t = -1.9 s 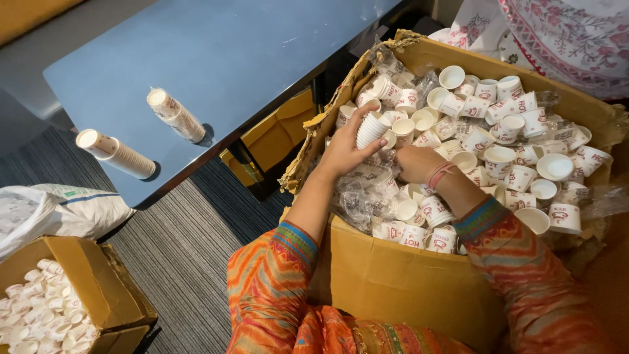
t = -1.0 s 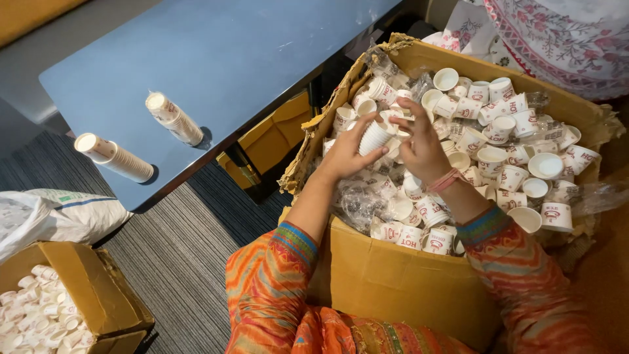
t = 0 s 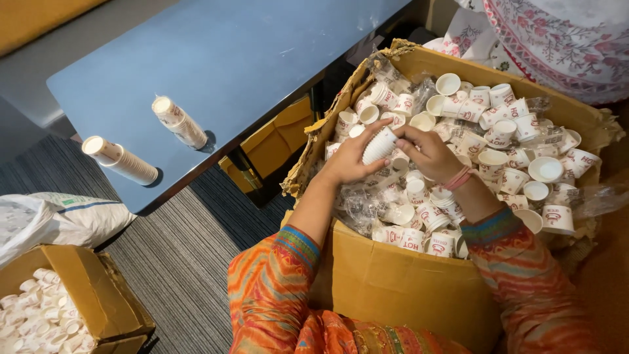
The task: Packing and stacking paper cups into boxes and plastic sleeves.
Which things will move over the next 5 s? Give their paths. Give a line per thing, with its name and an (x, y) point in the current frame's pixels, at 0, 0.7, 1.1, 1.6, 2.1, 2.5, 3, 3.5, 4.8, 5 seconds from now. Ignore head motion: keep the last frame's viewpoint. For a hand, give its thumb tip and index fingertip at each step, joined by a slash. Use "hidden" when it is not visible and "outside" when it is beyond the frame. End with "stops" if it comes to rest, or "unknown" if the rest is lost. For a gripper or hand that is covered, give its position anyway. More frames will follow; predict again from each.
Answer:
white paper cup: hidden (411, 116) (403, 122) (392, 135) hidden hidden hidden hidden hidden hidden
white paper cup: hidden hidden hidden (414, 184) (413, 179) (416, 166) (426, 118) (397, 136) hidden hidden
left hand: (389, 165)/(389, 119) (384, 158)/(384, 115) (384, 163)/(389, 115) (387, 161)/(387, 118) (385, 154)/(379, 111) (386, 155)/(380, 113) (387, 162)/(387, 116) (386, 164)/(390, 119) (384, 160)/(385, 121) (384, 161)/(384, 122)
right hand: (398, 143)/(391, 140) (416, 127)/(415, 113) (418, 129)/(413, 121) (406, 140)/(402, 130) (410, 186)/(405, 172) (412, 181)/(404, 161) (426, 121)/(419, 117) (409, 136)/(395, 138) (418, 154)/(411, 141) (414, 161)/(404, 147)

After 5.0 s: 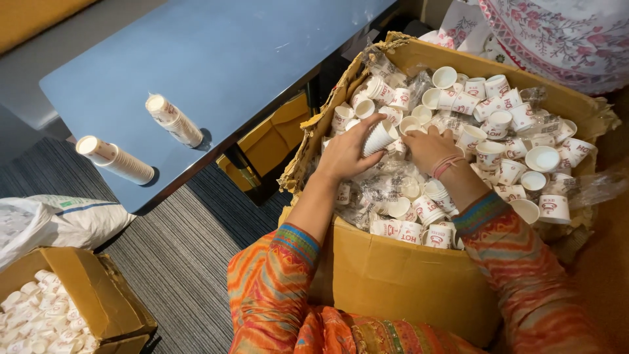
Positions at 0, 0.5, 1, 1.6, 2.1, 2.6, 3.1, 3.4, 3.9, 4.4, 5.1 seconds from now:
stack of white paper cups: (379, 137) (383, 131) (400, 151) (492, 105) (483, 94) (445, 108) (445, 108) (441, 120) (400, 168) (381, 175) (358, 201)
clear plastic sleeve: hidden hidden (376, 191) (376, 191) (401, 136) (402, 137) (411, 157) (403, 143) (387, 127) (381, 131) (400, 125)
white paper cup: (411, 127) (397, 119) hidden hidden hidden hidden hidden hidden hidden hidden hidden
left hand: (382, 154)/(381, 115) (379, 153)/(380, 109) (403, 173)/(412, 153) (407, 168)/(404, 135) (385, 130)/(391, 122) (381, 145)/(390, 128) (410, 189)/(417, 137) (384, 132)/(383, 125) (362, 122)/(366, 114) (371, 129)/(368, 120) (382, 125)/(380, 125)
right hand: (413, 153)/(403, 140) (409, 123)/(409, 110) (398, 152)/(382, 124) (493, 115)/(504, 81) (478, 103)/(490, 77) (454, 115)/(447, 85) (455, 112)/(443, 90) (467, 113)/(443, 103) (420, 176)/(394, 160) (391, 200)/(372, 175) (364, 238)/(350, 207)

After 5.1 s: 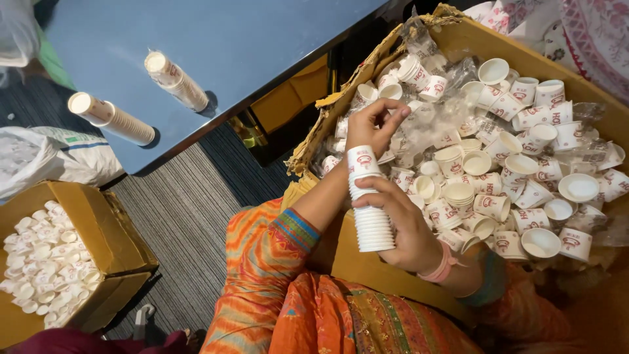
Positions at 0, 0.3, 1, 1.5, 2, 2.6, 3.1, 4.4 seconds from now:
stack of white paper cups: (370, 199) (385, 181) (407, 139) (410, 117) (396, 115) (398, 121) (397, 121) (407, 133)
clear plastic sleeve: (430, 120) (423, 107) (431, 37) (404, 36) (387, 55) (396, 85) (401, 86) (422, 124)
left hand: (408, 113)/(405, 111) (391, 101)/(394, 99) (399, 120)/(410, 104) (391, 131)/(401, 107) (405, 140)/(379, 90) (401, 137)/(392, 109) (400, 133)/(385, 113) (398, 100)/(402, 103)
right hand: (371, 239)/(360, 205) (380, 220)/(375, 186) (393, 165)/(396, 142) (398, 145)/(431, 104) (390, 145)/(409, 120) (407, 137)/(418, 114) (408, 130)/(412, 128) (443, 128)/(445, 111)

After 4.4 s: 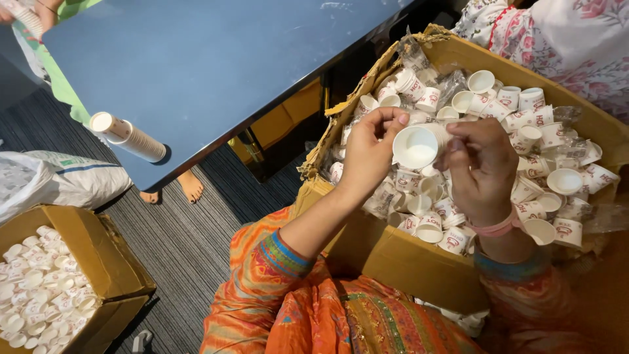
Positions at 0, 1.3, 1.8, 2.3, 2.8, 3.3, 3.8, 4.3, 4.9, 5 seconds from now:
stack of white paper cups: (417, 147) (400, 148) (382, 151) (386, 151) (400, 148) (381, 192) (316, 235) (320, 215) (217, 199) (205, 147)
clear plastic sleeve: (432, 138) (407, 143) (379, 147) (386, 151) (399, 146) (383, 188) (315, 240) (318, 218) (217, 199) (203, 144)
left hand: (407, 117)/(409, 120) (384, 129)/(387, 121) (384, 132)/(385, 125) (393, 137)/(396, 129) (355, 138)/(343, 120) (384, 182)/(377, 139) (340, 167)/(335, 132) (320, 141)/(348, 132) (275, 167)/(242, 155) (247, 138)/(209, 132)
right hand: (451, 142)/(454, 126) (441, 128)/(428, 124) (413, 153)/(395, 148) (414, 167)/(410, 166) (432, 129)/(415, 110) (405, 143)/(405, 138) (347, 209)/(341, 170) (361, 183)/(350, 152) (338, 200)/(329, 171) (329, 219)/(314, 195)

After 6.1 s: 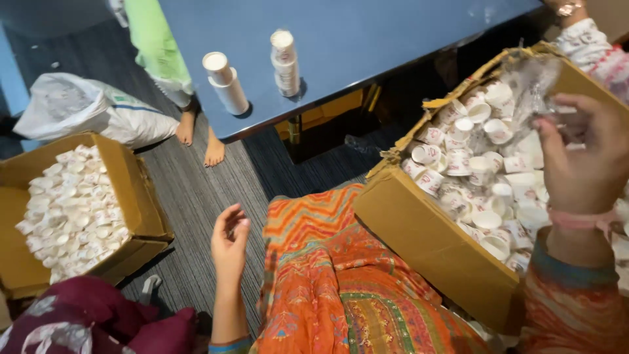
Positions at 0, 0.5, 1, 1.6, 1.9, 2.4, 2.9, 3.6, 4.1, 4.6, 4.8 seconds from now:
stack of white paper cups: (226, 84) (226, 84) (226, 84) (226, 84) (226, 84) (253, 72) (249, 98) (269, 179) (280, 231) (294, 235) (290, 223)
clear plastic sleeve: (531, 93) (303, 176) (305, 223) (322, 226) (288, 95) (261, 25) (253, 88) (268, 175) (279, 232) (293, 234) (289, 218)
left hand: (247, 221)/(239, 206) (308, 214)/(305, 207) (270, 240)/(271, 233) (281, 210)/(281, 197) (237, 70)/(243, 65) (245, 67)/(251, 69) (242, 107)/(242, 107) (269, 213)/(269, 207) (277, 229)/(279, 223) (328, 244)/(302, 216) (318, 240)/(293, 213)
right hand: (541, 121)/(561, 105) (329, 211)/(323, 206) (311, 212)/(279, 200) (307, 200)/(304, 180) (286, 62)/(288, 53) (270, 60)/(266, 59) (270, 108)/(267, 106) (306, 214)/(295, 213) (302, 239)/(291, 234) (313, 250)/(302, 243) (345, 213)/(343, 217)

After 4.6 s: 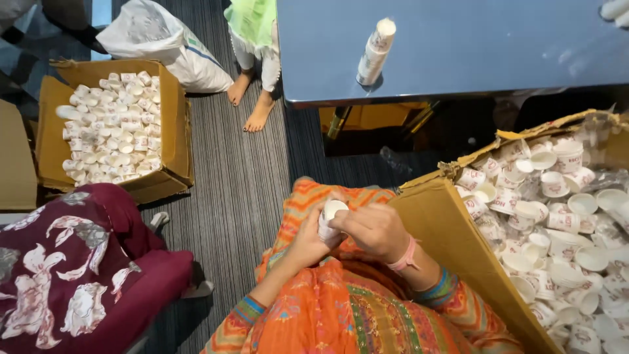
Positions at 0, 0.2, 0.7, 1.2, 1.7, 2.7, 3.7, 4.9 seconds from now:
stack of white paper cups: (332, 218) (328, 207) (332, 232) (313, 101) (334, 102) (375, 218) (339, 77) (428, 68)
clear plastic sleeve: (332, 216) (329, 202) (336, 230) (315, 94) (338, 95) (385, 218) (340, 75) (427, 64)
left hand: (347, 242)/(332, 207) (341, 235)/(327, 200) (346, 244)/(343, 211) (287, 118)/(312, 115) (311, 124)/(326, 123) (345, 229)/(352, 220) (351, 102)/(326, 76) (552, 279)/(581, 262)
right hand: (341, 240)/(334, 229) (387, 215)/(387, 217) (332, 249)/(325, 231) (347, 244)/(345, 229) (353, 258)/(350, 247) (387, 229)/(386, 208) (365, 260)/(366, 229) (385, 302)/(391, 299)

